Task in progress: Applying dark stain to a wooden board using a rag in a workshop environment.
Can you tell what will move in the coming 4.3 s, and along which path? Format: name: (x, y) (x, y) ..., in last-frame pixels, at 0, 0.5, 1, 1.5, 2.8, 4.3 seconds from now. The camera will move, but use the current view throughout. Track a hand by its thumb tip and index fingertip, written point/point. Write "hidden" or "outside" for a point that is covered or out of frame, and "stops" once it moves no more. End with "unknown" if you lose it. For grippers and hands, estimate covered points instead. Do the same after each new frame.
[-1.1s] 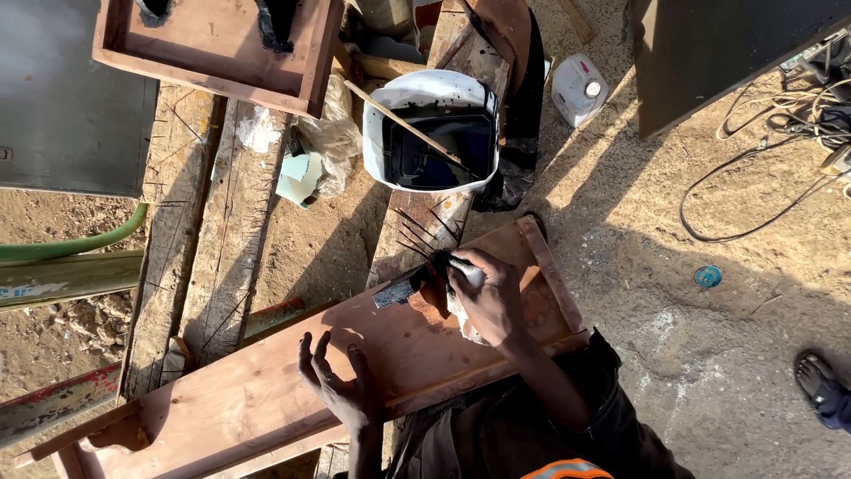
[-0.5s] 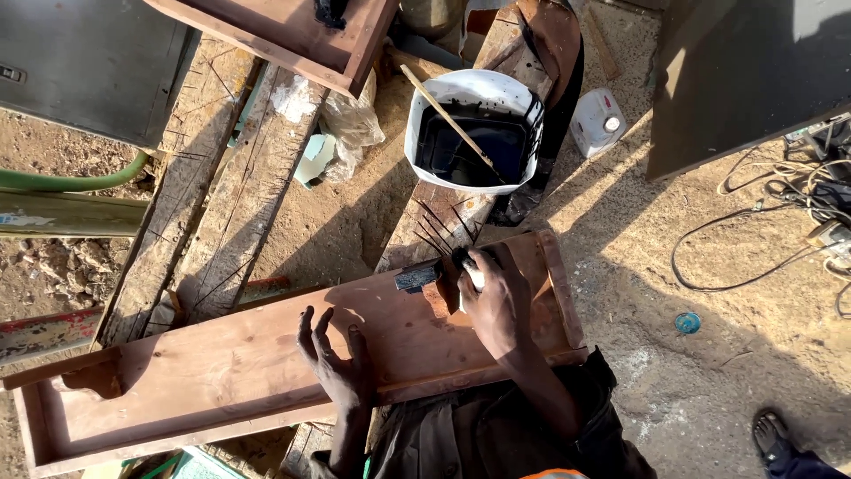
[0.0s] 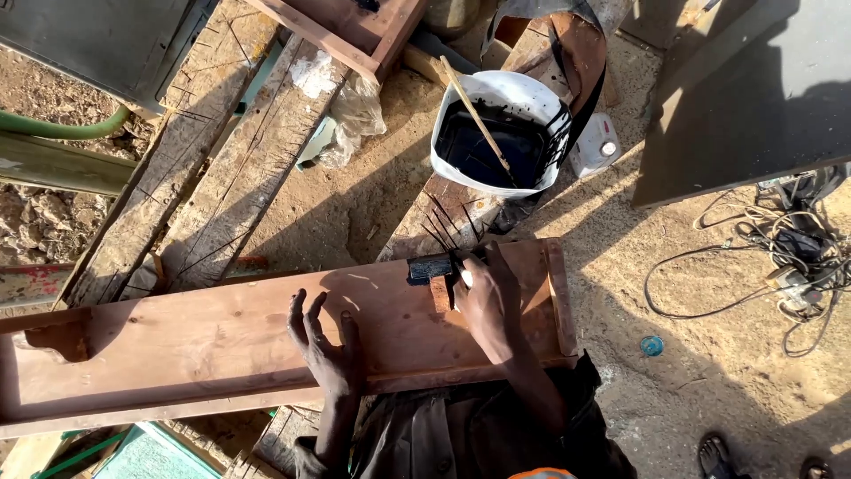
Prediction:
white rag with dark stain: (465, 277) (469, 275) (471, 273) (484, 276) (500, 285) (488, 288)
right hand: (472, 271)/(480, 245) (462, 278)/(470, 257) (466, 274)/(461, 259) (478, 272)/(476, 260) (489, 272)/(489, 265) (474, 279)/(478, 269)

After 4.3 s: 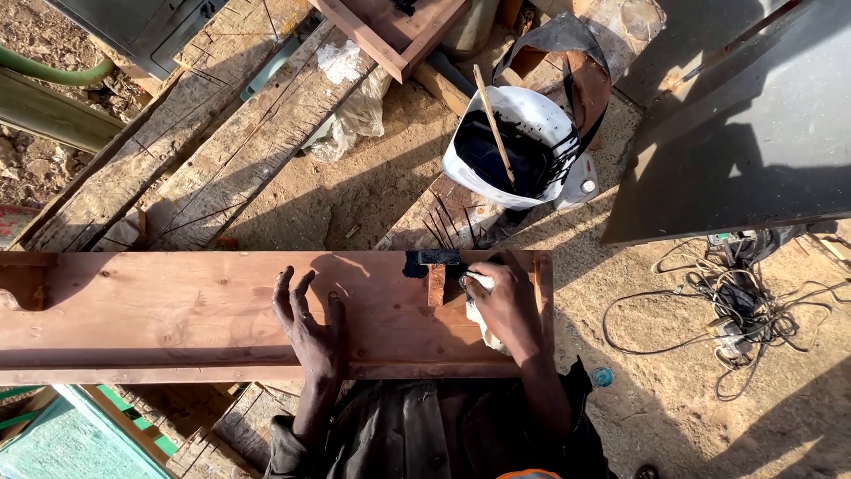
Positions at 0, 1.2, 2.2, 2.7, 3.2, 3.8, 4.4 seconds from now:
white rag with dark stain: (476, 290) (466, 288) (624, 377) hidden hidden outside outside
left hand: (333, 297)/(314, 274) (327, 298)/(307, 277) outside outside outside outside outside
right hand: (464, 280)/(468, 272) (459, 284)/(459, 282) (594, 396)/(592, 378) unknown

